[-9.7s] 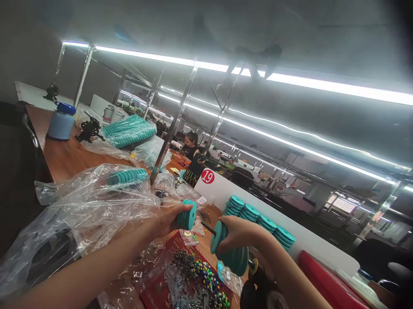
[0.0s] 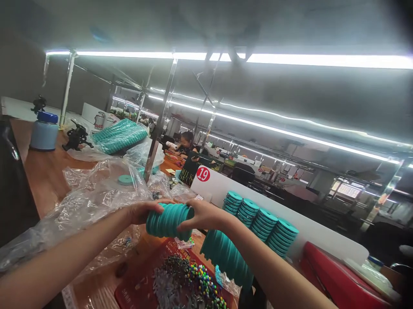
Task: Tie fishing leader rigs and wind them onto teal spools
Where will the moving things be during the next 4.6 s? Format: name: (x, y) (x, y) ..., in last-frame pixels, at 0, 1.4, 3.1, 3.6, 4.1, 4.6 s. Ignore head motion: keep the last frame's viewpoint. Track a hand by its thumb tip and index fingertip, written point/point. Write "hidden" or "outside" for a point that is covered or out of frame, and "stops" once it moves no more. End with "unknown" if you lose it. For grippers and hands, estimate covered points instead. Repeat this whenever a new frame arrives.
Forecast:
stack of teal spools: (169, 221) (176, 230) outside outside outside outside
left hand: (164, 210)/(179, 203) (171, 217)/(187, 212) outside outside outside outside
right hand: (179, 230)/(184, 211) (189, 243)/(192, 205) unknown

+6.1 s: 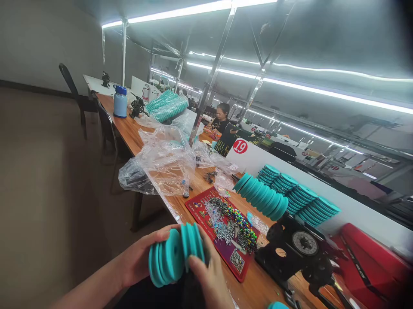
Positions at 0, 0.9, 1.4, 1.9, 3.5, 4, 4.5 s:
stack of teal spools: (261, 196) (261, 196) (261, 196) (261, 196) hidden (283, 201) (281, 200)
stack of teal spools: (166, 259) (189, 220) (212, 187) (221, 194) hidden (161, 144) (161, 144)
short stack of teal spools: (192, 245) (213, 194) (229, 185) (243, 176) (238, 179) stops
left hand: (170, 232)/(185, 225) (194, 226)/(204, 192) (219, 182)/(230, 165) (229, 197)/(245, 169) unknown
right hand: (193, 256)/(193, 229) (224, 193)/(205, 193) unknown

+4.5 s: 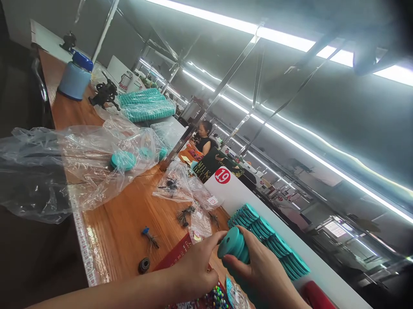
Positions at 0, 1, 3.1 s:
stack of teal spools: (295, 306) (291, 302) (279, 305)
short stack of teal spools: (234, 246) (234, 246) (237, 259)
left hand: (213, 274)/(230, 231) (146, 272)/(153, 270) (245, 258)/(232, 240)
right hand: (228, 255)/(235, 229) (221, 249)/(227, 227) outside

